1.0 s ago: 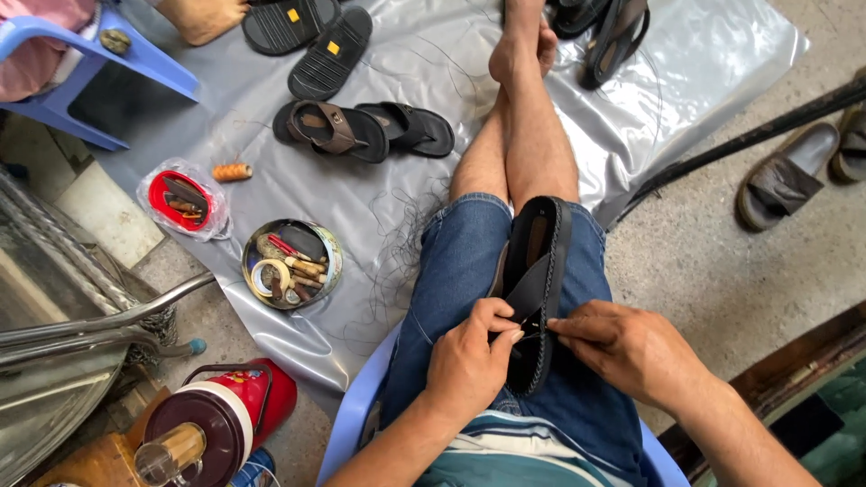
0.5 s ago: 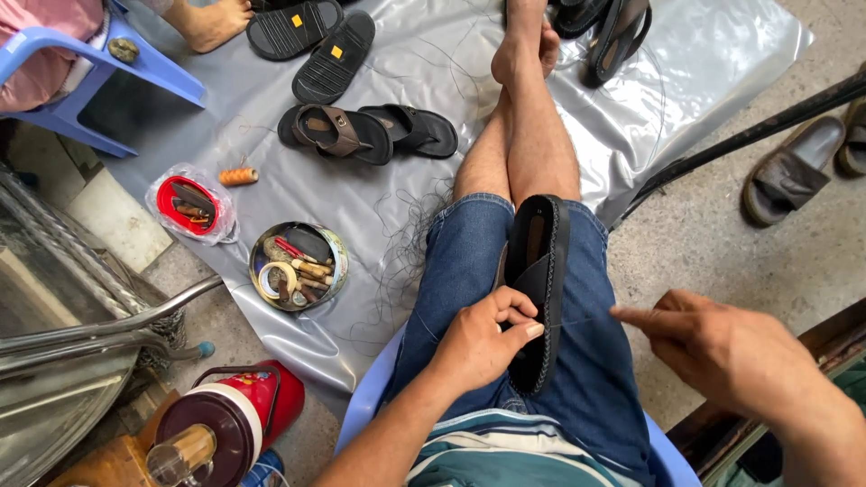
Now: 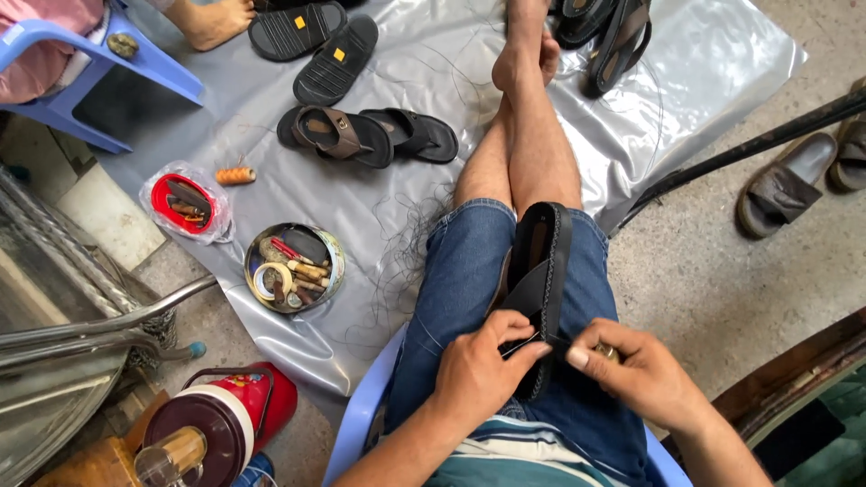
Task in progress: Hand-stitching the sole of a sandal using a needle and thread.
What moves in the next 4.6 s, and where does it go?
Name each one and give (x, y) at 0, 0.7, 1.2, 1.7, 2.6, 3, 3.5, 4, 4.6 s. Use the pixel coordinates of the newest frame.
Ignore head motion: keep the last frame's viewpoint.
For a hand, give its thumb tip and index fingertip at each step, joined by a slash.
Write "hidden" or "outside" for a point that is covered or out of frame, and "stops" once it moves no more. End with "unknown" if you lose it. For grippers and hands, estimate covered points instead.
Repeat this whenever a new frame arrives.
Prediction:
stitching awl needle: (593, 349) (566, 348) (848, 271) (587, 328) (597, 361) (572, 318) (541, 326) (539, 325) (549, 334)
thin sewing thread: (533, 338) (517, 345) (531, 340) (544, 336) (497, 325) (484, 322) (527, 338) (523, 339) (530, 349)
left hand: (538, 349)/(521, 328) (519, 367)/(514, 341) (493, 367)/(499, 365) (508, 403)/(522, 414) (536, 369)/(539, 332) (233, 318)/(229, 311) (532, 349)/(524, 338) (528, 343)/(527, 336) (539, 350)/(538, 341)
right hand: (580, 351)/(578, 362) (553, 359)/(535, 348) (803, 250)/(805, 229) (569, 335)/(569, 325) (567, 374)/(571, 380) (603, 345)/(567, 316) (585, 350)/(545, 327) (583, 343)/(547, 323) (587, 354)/(555, 332)

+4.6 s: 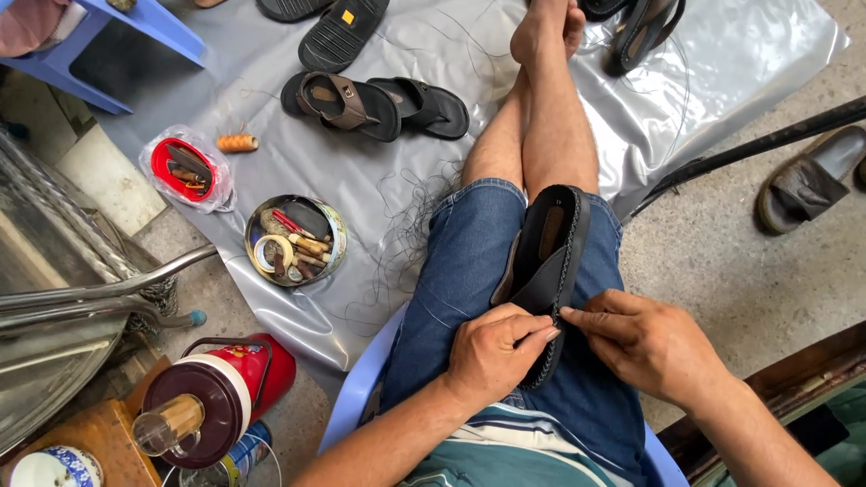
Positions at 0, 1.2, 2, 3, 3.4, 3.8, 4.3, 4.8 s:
stitching awl needle: (559, 317) (567, 308) (619, 298) (612, 286) (604, 292) (596, 297) (588, 312) (628, 257)
thin sewing thread: (539, 331) hidden (593, 316) (536, 309) (554, 309) (564, 309) (537, 310) (487, 289)
left hand: (549, 332)/(548, 323) (551, 334)/(559, 323) (554, 312)/(543, 306) (525, 299)/(528, 297) (524, 349)/(528, 353) (533, 351)/(543, 351) (527, 323)/(535, 298) (342, 263)/(352, 264)
right hand: (597, 339)/(565, 315) (601, 337)/(575, 312) (661, 340)/(627, 304) (592, 288)/(580, 285) (706, 277)/(709, 242) (588, 312)/(588, 309) (582, 317)/(577, 316) (637, 278)/(607, 255)

